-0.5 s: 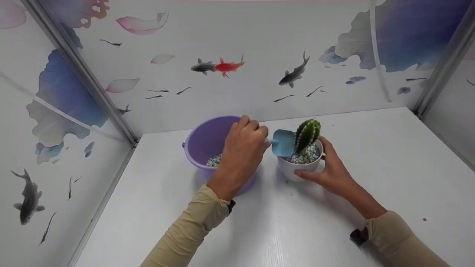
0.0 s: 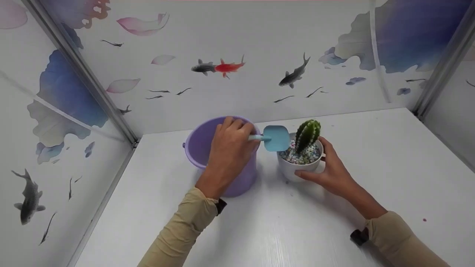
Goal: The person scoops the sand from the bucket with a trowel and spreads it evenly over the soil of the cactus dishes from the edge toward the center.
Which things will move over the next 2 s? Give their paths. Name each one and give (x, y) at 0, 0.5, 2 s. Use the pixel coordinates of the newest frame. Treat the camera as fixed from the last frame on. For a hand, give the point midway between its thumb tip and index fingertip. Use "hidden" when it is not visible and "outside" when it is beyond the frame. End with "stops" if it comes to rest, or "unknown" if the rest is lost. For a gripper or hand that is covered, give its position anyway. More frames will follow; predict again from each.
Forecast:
light blue plastic trowel: (270, 138) (247, 130) (224, 145)
left hand: (261, 139) (234, 136) (215, 145)
right hand: (309, 154) (310, 153) (261, 146)

